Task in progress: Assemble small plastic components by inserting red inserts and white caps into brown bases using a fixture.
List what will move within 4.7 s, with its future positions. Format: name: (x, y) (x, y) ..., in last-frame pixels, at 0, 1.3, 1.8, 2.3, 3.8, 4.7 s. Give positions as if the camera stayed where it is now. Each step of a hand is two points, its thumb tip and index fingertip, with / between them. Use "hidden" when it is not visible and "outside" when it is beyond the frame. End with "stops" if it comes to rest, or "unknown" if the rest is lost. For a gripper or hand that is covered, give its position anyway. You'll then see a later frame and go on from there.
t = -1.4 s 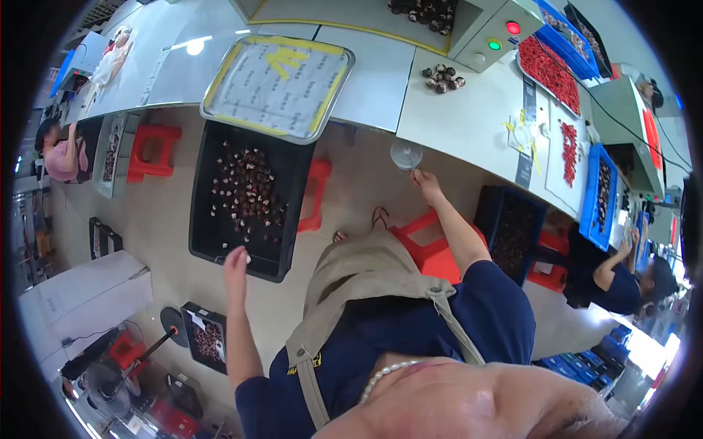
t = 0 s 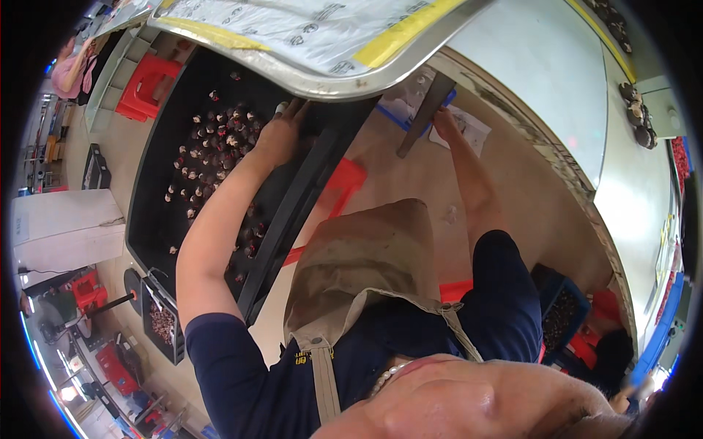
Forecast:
clear plastic cup: (417, 88) hidden (394, 84) hidden hidden hidden
red plastic stool: (454, 292) (454, 292) (454, 292) (454, 292) (436, 321) hidden
left hand: (311, 138)/(307, 102) (299, 140)/(306, 104) (297, 137)/(309, 106) (300, 134)/(304, 109) (613, 152)/(626, 99) (621, 121)/(634, 93)
right hand: (429, 104)/(424, 103) (409, 107)/(406, 112) (432, 113)/(427, 112) (449, 207)/(447, 207) (489, 371)/(496, 377) (504, 343)/(504, 335)

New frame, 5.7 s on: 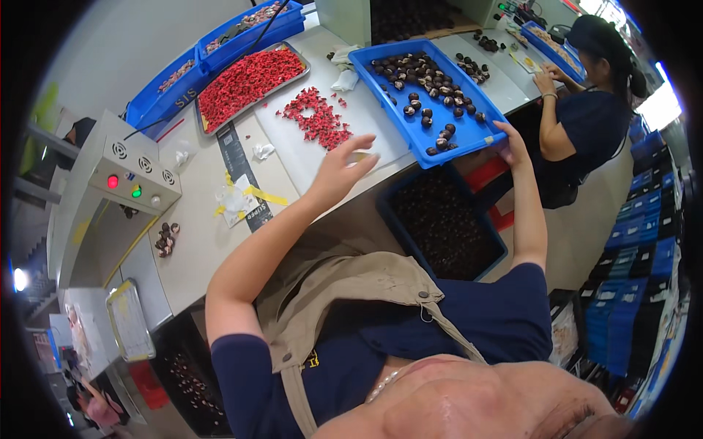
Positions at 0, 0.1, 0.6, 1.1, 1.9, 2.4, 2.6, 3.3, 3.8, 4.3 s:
shallow blue plastic tray: (431, 99) (427, 101) (396, 140) (165, 311) (106, 258) (98, 250) (102, 266) (142, 278) (416, 119) (424, 94)
batch of brown doll heads: (426, 88) (422, 90) (370, 88) (158, 296) hidden hidden hidden hidden (110, 228) (110, 228)
left hand: (371, 156)/(365, 138) (378, 129)/(368, 125) (229, 139)/(269, 113) (110, 385)/(102, 358) (73, 312)/(76, 306) (61, 303)/(65, 298) (66, 317)/(69, 314) (77, 314)/(78, 295) (133, 260)/(140, 245) (147, 253)/(152, 246)
right hand: (495, 121)/(486, 117) (499, 127)/(490, 121) (546, 130)/(525, 122) (168, 240)/(171, 249) (125, 213)/(124, 234) (125, 205)/(123, 222) (126, 218)/(123, 236) (149, 188)/(151, 185) (511, 141)/(498, 133) (503, 113)/(490, 110)

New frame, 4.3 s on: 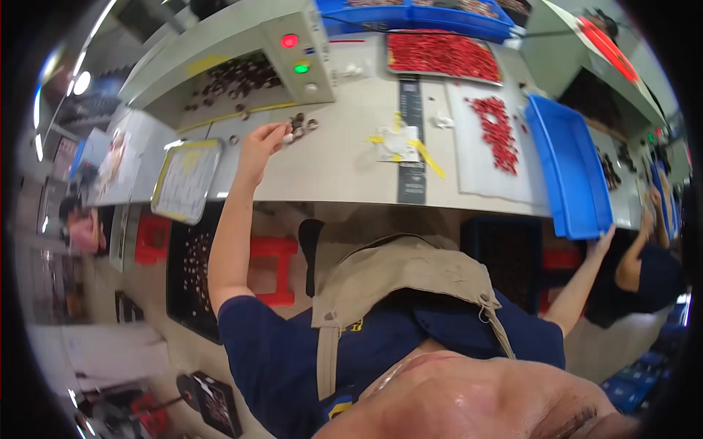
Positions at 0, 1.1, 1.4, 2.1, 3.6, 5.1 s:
paper-lined metal tray with yellow tape: (186, 180) (186, 180) (186, 180) (186, 180) (202, 173) (217, 175)
left hand: (280, 127)/(287, 125) (203, 124)/(203, 122) (253, 120)/(242, 108) (233, 93)/(224, 82) (234, 183)/(222, 187) (369, 148)/(370, 136)
right hand: (614, 224)/(606, 213) (479, 96)/(479, 92) (468, 106)/(468, 101) (464, 179)/(464, 173) (495, 163)/(492, 152) (475, 140)/(474, 136)

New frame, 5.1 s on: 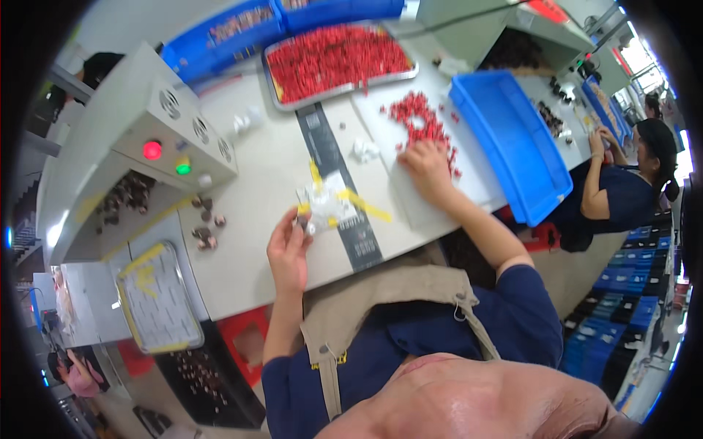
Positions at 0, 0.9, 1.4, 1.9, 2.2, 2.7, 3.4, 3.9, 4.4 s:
brown doll head: (301, 221) (316, 241) (332, 246) (343, 231) (347, 232) (347, 239) (338, 245) stops
small red plastic insert: hidden hidden (411, 164) (413, 170) (417, 171) (366, 186) (331, 197) stops
left hand: (298, 227)/(294, 209) (317, 256)/(306, 230) (334, 260)/(324, 229) (336, 238)/(339, 218) (338, 238)/(340, 218) (343, 246)/(344, 228) (330, 248)/(335, 233) stops
right hand: (408, 161)/(405, 157) (406, 165)/(414, 163) (415, 164)/(417, 157) (418, 171)/(418, 164) (422, 169)/(422, 166) (370, 181)/(371, 178) (334, 190)/(336, 185) (330, 190)/(330, 186) (335, 184)/(337, 181)

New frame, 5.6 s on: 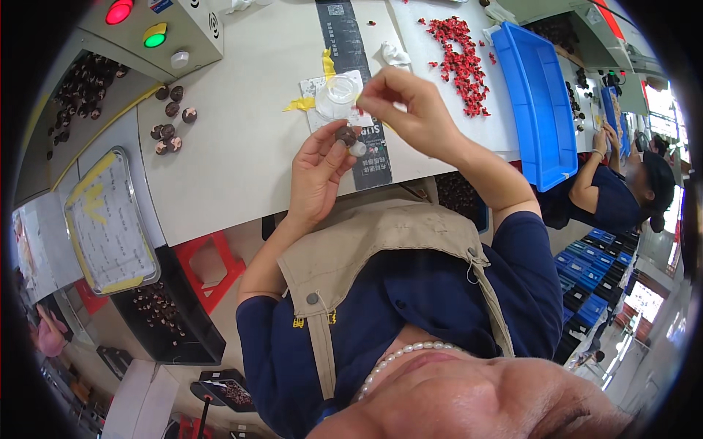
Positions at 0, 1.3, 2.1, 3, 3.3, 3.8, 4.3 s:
brown doll head: (346, 135) (361, 143) (393, 157) (109, 228) (112, 222) stops
brown doll head: hidden hidden hidden hidden (164, 91) (168, 92) (313, 150)
small red plastic insert: (358, 109) (369, 141) (384, 163) (151, 211) (109, 227) stops
small red plastic insert: hidden hidden hidden hidden (430, 64) (405, 77) (350, 81)
left hand: (342, 143)/(343, 119) (361, 149)/(360, 130) (381, 166)/(379, 144) (114, 222)/(103, 221) (134, 147)/(128, 140) (176, 95)/(170, 86) (315, 155)/(312, 133)
right hand: (362, 104)/(365, 100) (372, 141)/(379, 138) (390, 160)/(397, 144) (436, 61)/(441, 58) (433, 63)/(437, 60) (412, 75)/(408, 70) (353, 76)/(355, 73)

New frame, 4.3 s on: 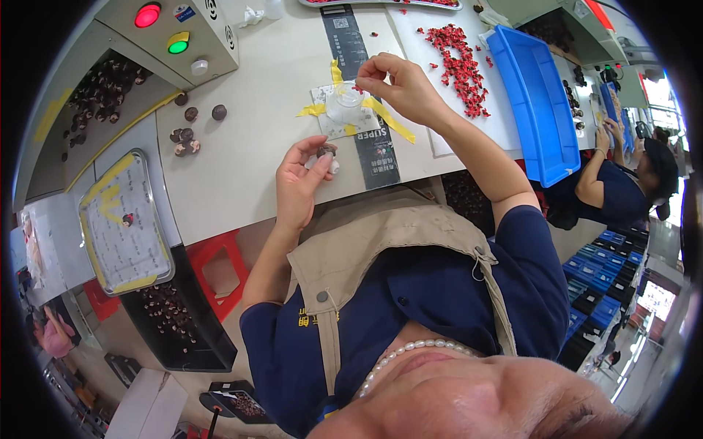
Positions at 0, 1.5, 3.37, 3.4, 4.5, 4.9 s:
brown doll head: (325, 153) (361, 134) (304, 143) (295, 147) (126, 203) (126, 203)
brown doll head: (219, 112) (219, 112) (219, 112) (219, 112) (217, 111) (298, 145)
small red plastic insert: (358, 88) (379, 117) (298, 136) (287, 141) (122, 205) (122, 205)
small red plastic insert: hidden hidden hidden hidden (405, 96) (357, 93)
left hand: (327, 156)/(324, 137) (355, 142)/(353, 123) (279, 151)/(306, 132) (270, 155)/(296, 134) (228, 112)/(224, 101) (300, 152)/(301, 133)
right hand: (360, 83)/(362, 81) (376, 126)/(373, 123) (426, 60)/(432, 61) (425, 61)/(431, 62) (412, 94)/(411, 90) (360, 88)/(363, 84)

